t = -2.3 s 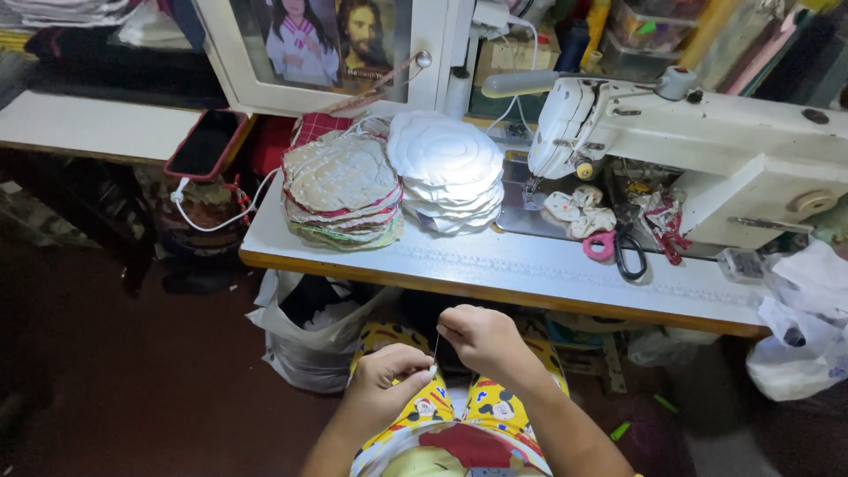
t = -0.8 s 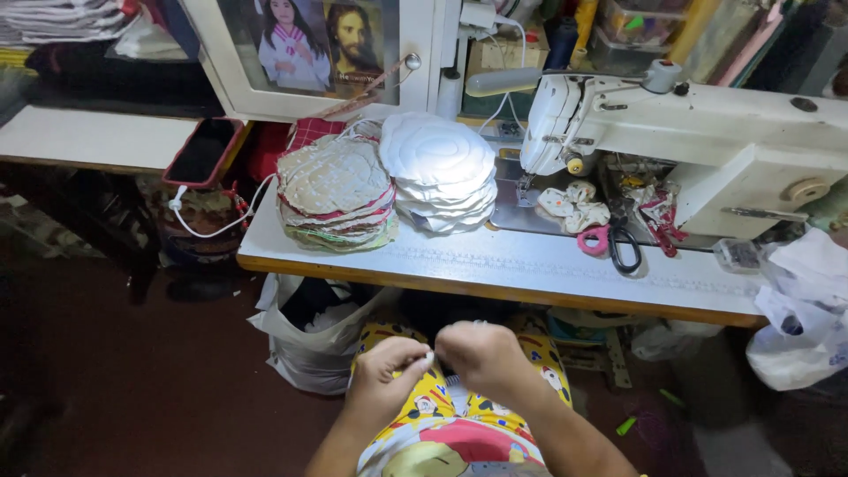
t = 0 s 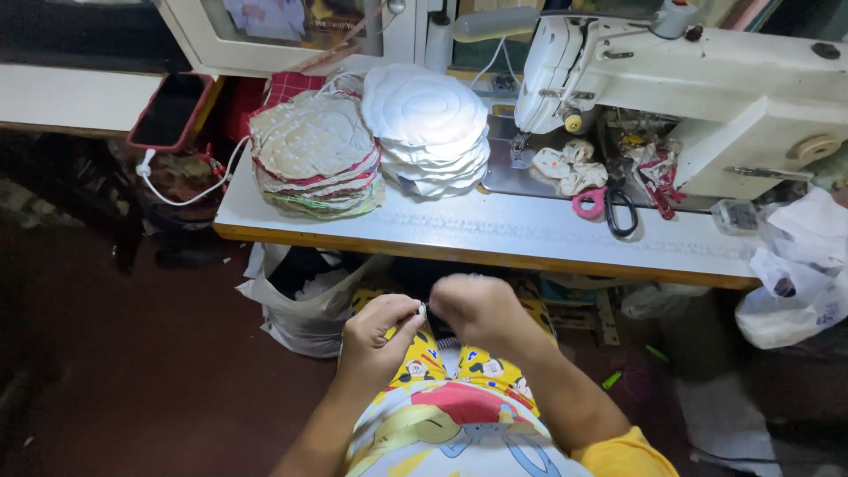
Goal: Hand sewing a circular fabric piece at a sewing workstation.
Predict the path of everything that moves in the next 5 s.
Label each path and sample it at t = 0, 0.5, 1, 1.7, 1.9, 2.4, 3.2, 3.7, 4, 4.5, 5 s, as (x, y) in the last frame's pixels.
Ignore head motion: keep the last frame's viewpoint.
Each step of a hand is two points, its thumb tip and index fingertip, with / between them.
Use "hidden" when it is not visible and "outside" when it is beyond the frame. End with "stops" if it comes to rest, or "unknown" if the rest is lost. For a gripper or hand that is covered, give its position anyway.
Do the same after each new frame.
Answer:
small metal bobbin with white thread: (423, 310) (424, 313) (441, 320) (410, 305) (411, 308) (439, 302) (462, 315) (456, 307) (460, 320) (470, 319) (478, 345)
left hand: (418, 315)/(419, 310) (420, 316)/(421, 310) (439, 324)/(438, 319) (401, 308)/(405, 294) (402, 311)/(404, 300) (442, 314)/(434, 282) (455, 323)/(458, 328) (452, 342)/(449, 350) (461, 350)/(460, 358) (466, 340)/(456, 352) (465, 336)/(460, 347)
right hand: (440, 306)/(445, 312) (438, 357)/(452, 358) (442, 307)/(435, 307) (707, 427)/(656, 451) (504, 297)/(493, 267) (449, 315)/(440, 299) (463, 317)/(460, 301) (460, 313)/(455, 302) (463, 323)/(459, 314) (472, 327)/(471, 316) (480, 351)/(478, 348)

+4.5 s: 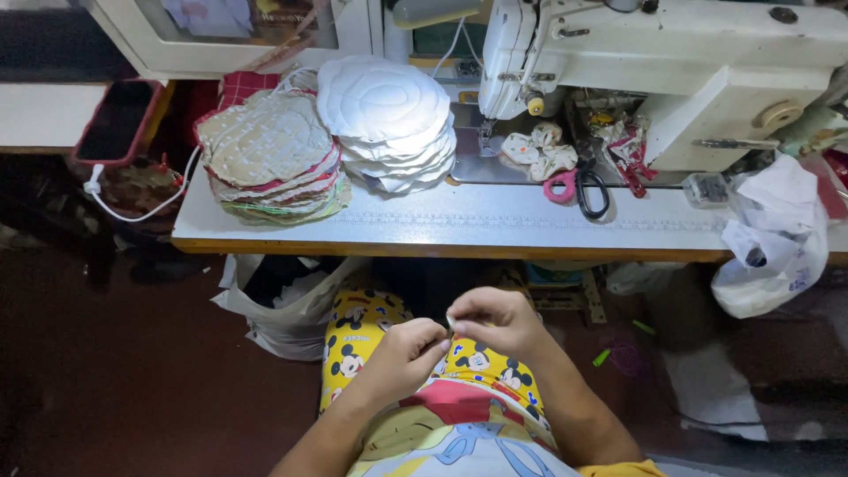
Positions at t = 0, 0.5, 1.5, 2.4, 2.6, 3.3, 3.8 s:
small metal bobbin with white thread: (450, 319) (458, 347) (461, 344) (464, 389) (456, 342) (445, 306) (451, 334)
left hand: (447, 342)/(439, 354) (447, 337)/(443, 348) (451, 338)/(447, 350) (441, 327)/(439, 341) (452, 349)/(448, 359) (443, 341)/(447, 334) (437, 331)/(437, 348)
right hand: (453, 328)/(451, 316) (460, 353)/(459, 350) (466, 352)/(462, 347) (467, 391)/(466, 388) (456, 346)/(457, 344) (450, 309)/(447, 308) (453, 338)/(457, 339)

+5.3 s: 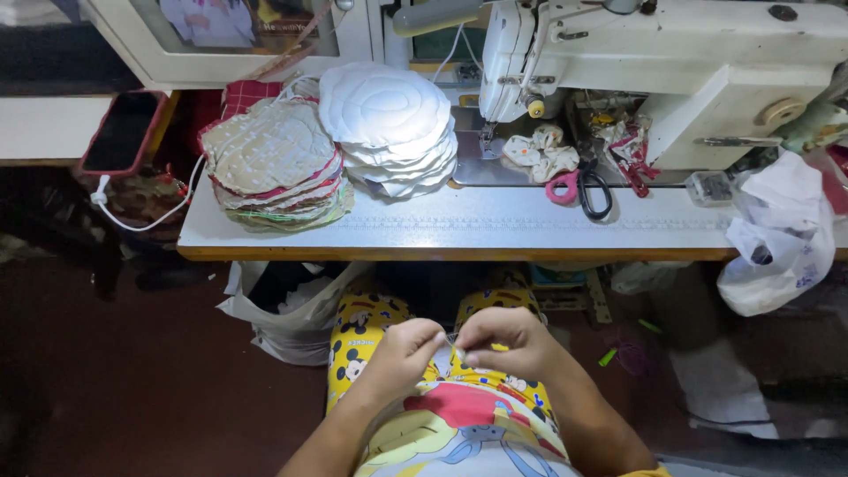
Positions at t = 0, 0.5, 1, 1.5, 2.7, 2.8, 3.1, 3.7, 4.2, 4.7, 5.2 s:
small metal bobbin with white thread: (460, 352) (459, 325) (455, 332) (451, 327) (463, 357) (462, 358) (460, 361) (462, 313) (471, 289) (458, 353) (442, 317)
left hand: (443, 335)/(435, 352) (456, 352)/(445, 365) (453, 348)/(443, 360) (450, 350)/(447, 360) (450, 339)/(461, 317) (449, 336)/(459, 315) (449, 333)/(457, 316) (442, 336)/(447, 311) (440, 340)/(449, 324) (437, 325)/(445, 333) (423, 321)/(428, 340)
right hand: (465, 360)/(460, 350) (462, 331)/(460, 322) (458, 337)/(456, 329) (453, 330)/(450, 322) (469, 363)/(465, 351) (464, 364)/(464, 354) (459, 365)/(462, 360) (465, 316)/(467, 310) (473, 292)/(475, 290) (459, 354)/(457, 340) (446, 318)/(442, 309)

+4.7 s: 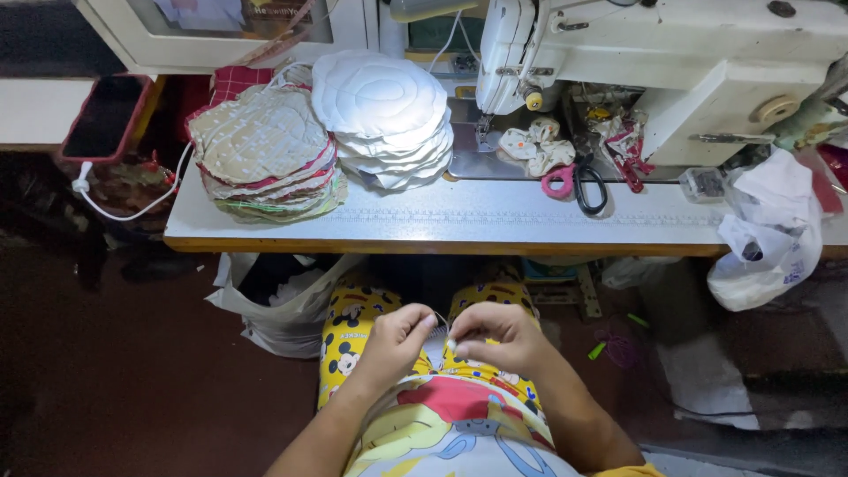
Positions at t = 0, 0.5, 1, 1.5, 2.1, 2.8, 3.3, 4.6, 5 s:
small metal bobbin with white thread: (452, 346) (436, 309) (447, 291) (432, 315) (438, 317) (430, 305) (419, 301) (428, 330) (420, 329)
left hand: (431, 318)/(438, 326) (416, 314)/(422, 333) (425, 333)/(427, 341) (425, 322)/(434, 331) (425, 330)/(430, 332) (429, 315)/(431, 296) (419, 311)/(417, 296) (424, 337)/(427, 321) (418, 334)/(422, 320)
right hand: (452, 347)/(451, 333) (439, 311)/(435, 302) (451, 298)/(450, 287) (438, 316)/(433, 308) (440, 318)/(440, 313) (433, 306)/(431, 289) (431, 300)/(421, 290) (432, 332)/(439, 338) (424, 320)/(429, 326)

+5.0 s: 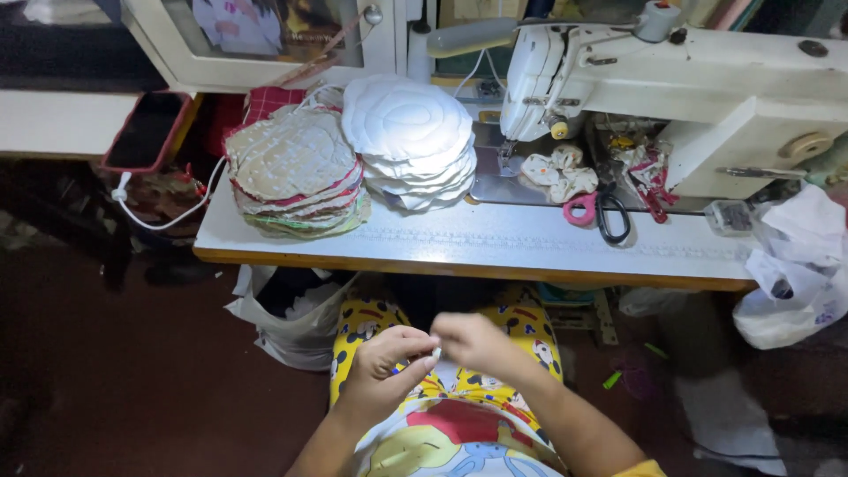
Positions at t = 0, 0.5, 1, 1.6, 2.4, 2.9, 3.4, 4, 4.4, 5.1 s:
small metal bobbin with white thread: (436, 352) (424, 355) (392, 357) (408, 366) (414, 362) (405, 350) (407, 351) (423, 366) (431, 390) (417, 365)
left hand: (433, 358)/(438, 344) (420, 361)/(425, 347) (389, 364)/(391, 348) (405, 372)/(409, 358) (411, 371)/(414, 357) (401, 357)/(404, 345) (407, 361)/(409, 346) (420, 375)/(423, 361) (428, 398)/(433, 383) (416, 373)/(419, 359)
right hand: (439, 342)/(444, 349) (442, 324)/(443, 333) (420, 395)/(420, 406) (419, 326)/(426, 331) (429, 339)/(434, 344) (431, 384)/(436, 397) (453, 395)/(444, 399) (438, 344)/(444, 351) (435, 333)/(443, 340) (457, 403)/(445, 404)

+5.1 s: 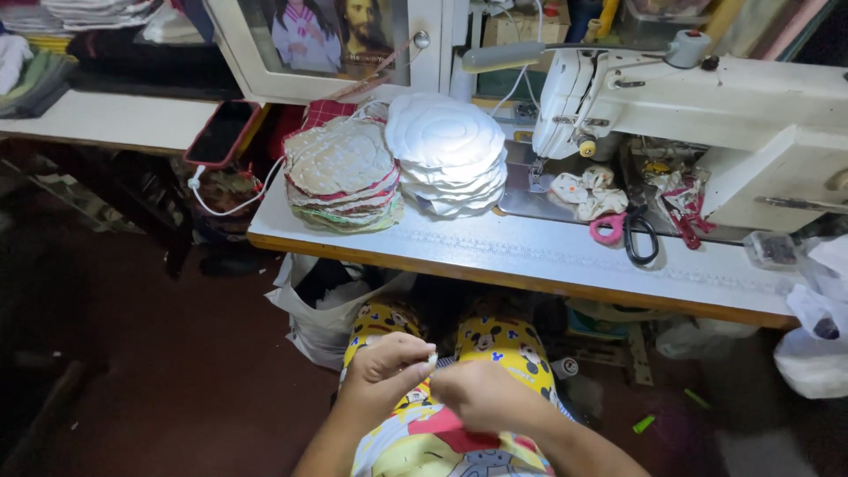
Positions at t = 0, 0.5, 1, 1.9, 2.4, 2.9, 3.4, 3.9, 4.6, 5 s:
right hand: (468, 405)/(456, 403) (451, 347)/(444, 350) (449, 330)/(455, 340) (458, 387)/(461, 401) (450, 409)/(442, 412) (446, 347)/(446, 351) (464, 372)/(455, 381) (451, 408)/(455, 416) (452, 342)/(455, 352) (456, 341)/(458, 351)

